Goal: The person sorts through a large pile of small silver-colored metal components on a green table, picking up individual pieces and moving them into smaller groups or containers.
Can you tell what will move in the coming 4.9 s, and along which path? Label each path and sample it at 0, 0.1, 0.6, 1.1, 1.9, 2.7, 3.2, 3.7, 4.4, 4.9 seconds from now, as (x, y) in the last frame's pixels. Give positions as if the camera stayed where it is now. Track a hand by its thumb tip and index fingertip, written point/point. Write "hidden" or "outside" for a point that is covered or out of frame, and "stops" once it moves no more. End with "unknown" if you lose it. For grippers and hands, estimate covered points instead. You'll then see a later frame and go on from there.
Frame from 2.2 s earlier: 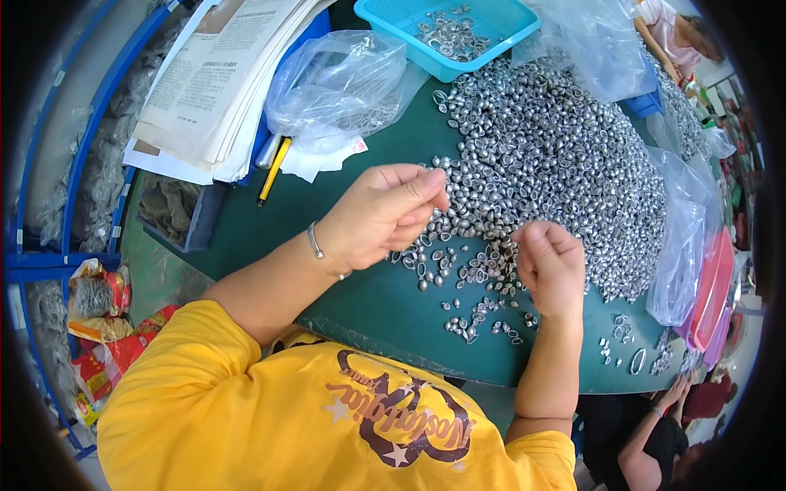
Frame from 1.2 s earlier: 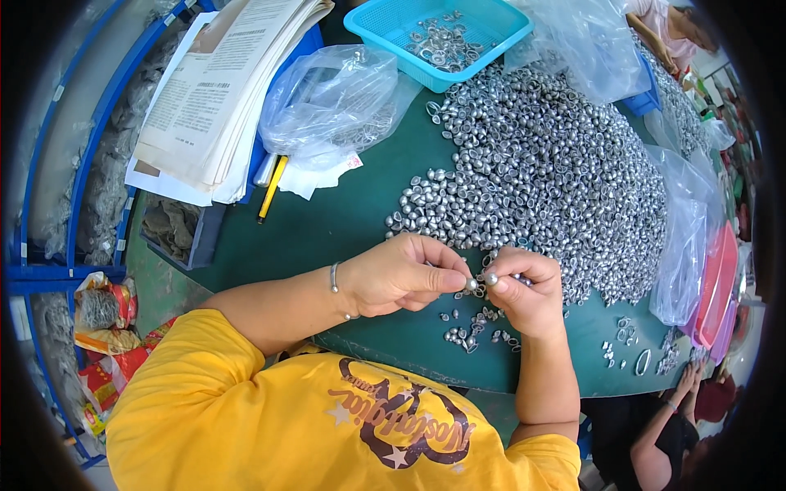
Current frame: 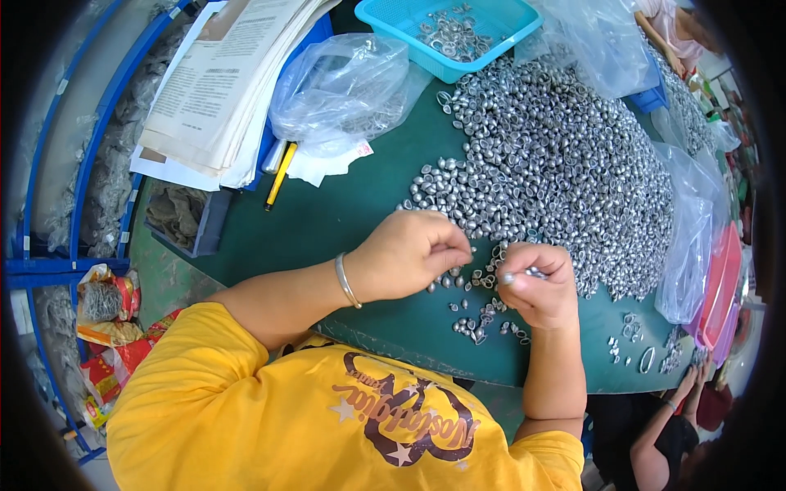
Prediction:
handful of small silver metal caps: (475, 240) (474, 237) (420, 231) (426, 240) (436, 253) hidden hidden hidden hidden hidden
handful of small silver metal caps: (526, 274) (537, 268) (540, 272) (542, 275) (513, 269) (516, 270) (542, 235) hidden hidden hidden
left hand: (464, 259)/(459, 257) (463, 227)/(467, 230) (440, 200)/(444, 213) (453, 280)/(455, 270) (458, 236)/(466, 242) (464, 216)/(478, 220) (508, 286)/(535, 270) (399, 234)/(411, 216) (427, 276)/(439, 265) (460, 288)/(467, 279)
right hand: (507, 280)/(505, 274) (545, 268)/(534, 262) (464, 287)/(472, 279) (544, 257)/(529, 257) (518, 270)/(513, 264) (523, 239)/(512, 235) (556, 203)/(545, 204) (655, 60)/(644, 48) (662, 23)/(655, 14) (518, 309)/(518, 302)

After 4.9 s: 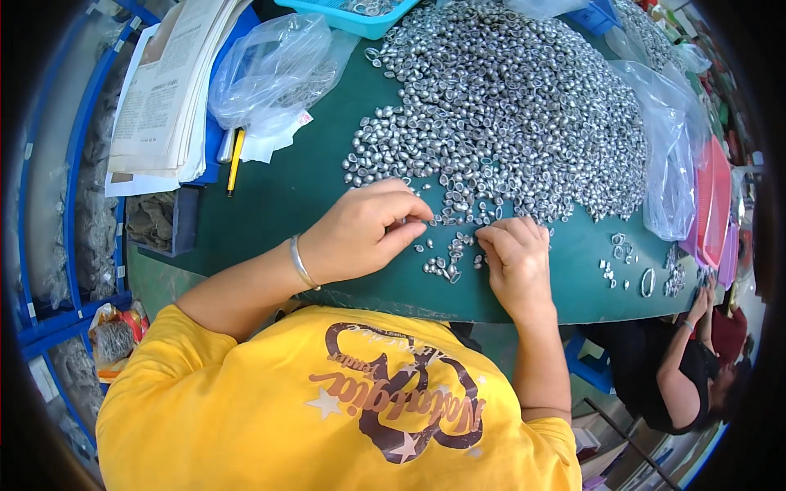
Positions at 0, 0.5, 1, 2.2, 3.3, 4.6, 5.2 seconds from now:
small silver metal pieces: hidden hidden hidden hidden (461, 260) hidden (463, 214)
left hand: (418, 227)/(423, 216) (456, 268)/(460, 254) (347, 2)/outside (471, 265)/(476, 256) (450, 245)/(467, 247) (477, 229)/(477, 227) (457, 196)/(468, 206)
right hand: (489, 241)/(486, 233) (464, 257)/(478, 243) (531, 243)/(534, 237) (478, 268)/(495, 267) (541, 281)/(535, 267) (548, 266)/(546, 264) (526, 249)/(520, 247)

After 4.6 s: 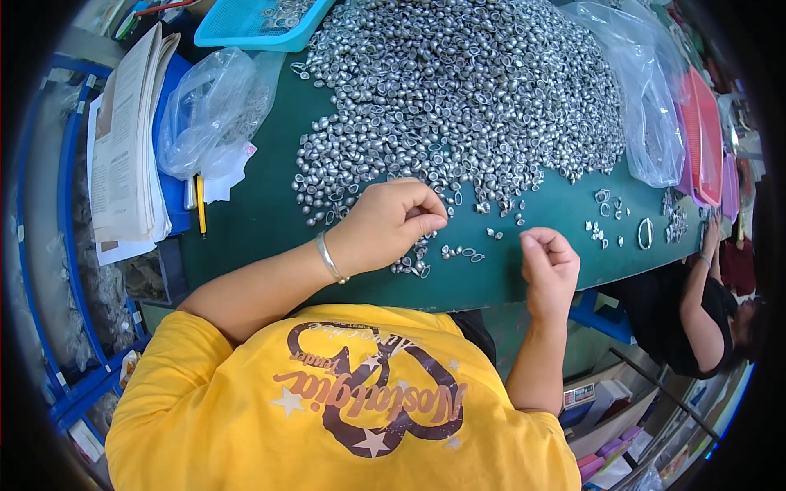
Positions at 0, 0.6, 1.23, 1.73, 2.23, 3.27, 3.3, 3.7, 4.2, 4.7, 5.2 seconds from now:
small silver metal pieces: hidden (413, 210) hidden hidden hidden hidden hidden hidden (387, 214) hidden hidden
left hand: (437, 219)/(436, 216) (404, 194)/(417, 202) (431, 212)/(426, 209) (436, 201)/(435, 193) (438, 213)/(433, 212) (389, 226)/(387, 220) (391, 230)/(388, 223) (389, 228)/(385, 223) (379, 210)/(388, 211) (385, 217)/(380, 211) (396, 222)/(395, 219)
right hand: (526, 239)/(524, 237) (495, 229)/(488, 227) (462, 212)/(464, 215) (475, 207)/(476, 203) (471, 196)/(473, 195) (461, 204)/(455, 203) (463, 208)/(457, 205) (424, 210)/(426, 206) (449, 214)/(444, 215) (435, 210)/(436, 204) (413, 225)/(416, 222)

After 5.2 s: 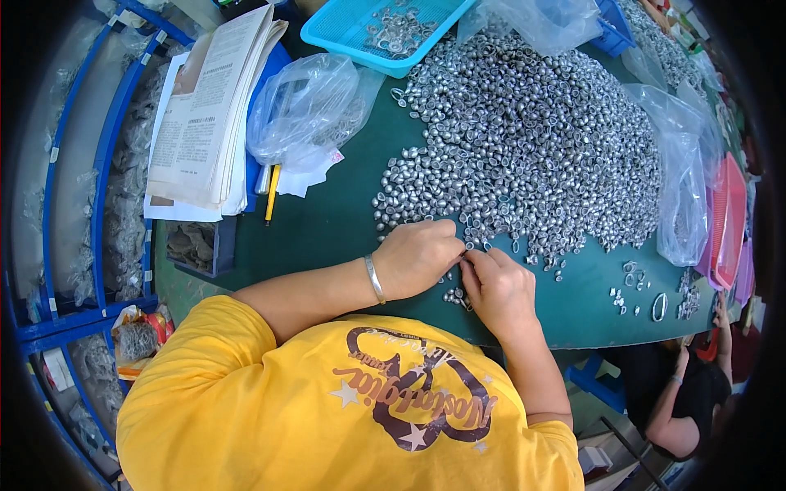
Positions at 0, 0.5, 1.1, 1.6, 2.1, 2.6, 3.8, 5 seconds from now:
small silver metal pieces: hidden hidden (417, 232) (428, 236) (439, 240) (450, 243) hidden hidden
left hand: (456, 257)/(456, 253) (446, 225)/(451, 224) (426, 209)/(435, 212) (437, 237)/(436, 230) (439, 241)/(438, 232) (442, 246)/(445, 237) (435, 258)/(441, 258) (468, 266)/(464, 268)
right hand: (470, 262)/(474, 261) (478, 245)/(478, 238) (469, 240)/(471, 235) (500, 242)/(490, 238) (471, 232)/(474, 229) (497, 234)/(491, 233) (506, 286)/(507, 281) (516, 287)/(518, 284)

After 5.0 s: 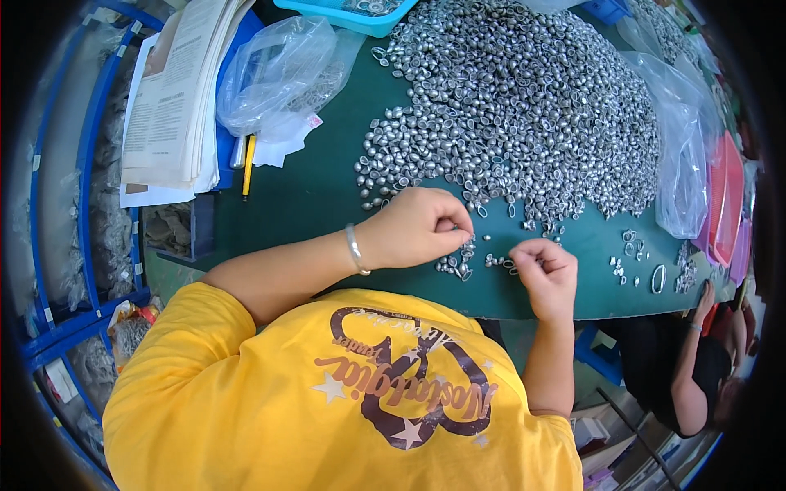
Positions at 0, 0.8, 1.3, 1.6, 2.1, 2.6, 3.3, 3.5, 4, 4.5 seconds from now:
small silver metal pieces: hidden hidden hidden hidden (531, 282) (518, 274) (500, 262) (495, 259) hidden hidden
left hand: (462, 233)/(458, 236) (484, 225)/(484, 233) (487, 240)/(486, 233) (494, 246)/(494, 240) (491, 234)/(497, 238) (484, 232)/(479, 230) (463, 242)/(463, 238) (469, 239)/(471, 235) (437, 243)/(445, 239) (439, 257)/(444, 254)
right hand: (513, 255)/(515, 252) (524, 265)/(524, 261) (523, 270)/(524, 270) (489, 269)/(496, 262) (538, 284)/(533, 274) (493, 265)/(493, 261) (481, 252)/(483, 243) (500, 262)/(500, 256) (477, 248)/(478, 242) (574, 259)/(570, 258)

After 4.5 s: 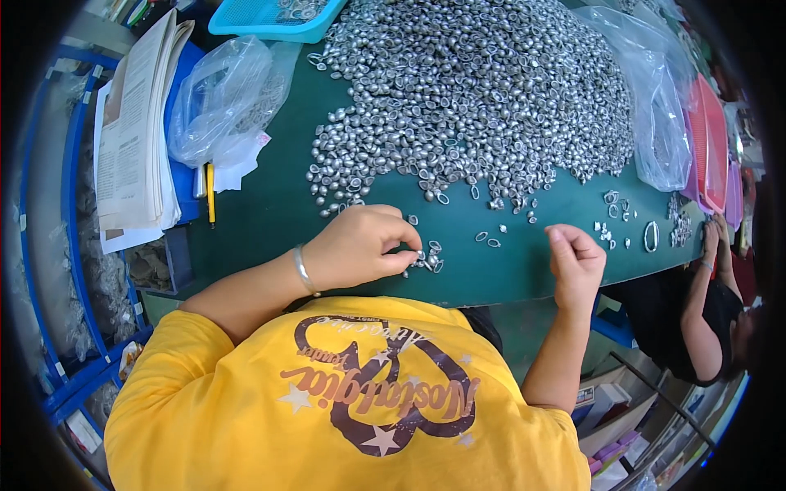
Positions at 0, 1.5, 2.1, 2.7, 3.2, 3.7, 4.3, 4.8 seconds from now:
left hand: (407, 252)/(411, 248) (403, 235)/(412, 234) (400, 233)/(412, 232) (398, 233)/(409, 234) (393, 229)/(404, 231) (392, 230)/(403, 231) (398, 230)/(410, 232) (403, 234)/(415, 234)
right hand: (553, 232)/(549, 231) (551, 215)/(544, 220) (569, 225)/(565, 224) (532, 206)/(530, 201) (570, 201)/(566, 201) (555, 190)/(556, 189) (525, 199)/(526, 192) (527, 201)/(527, 198)

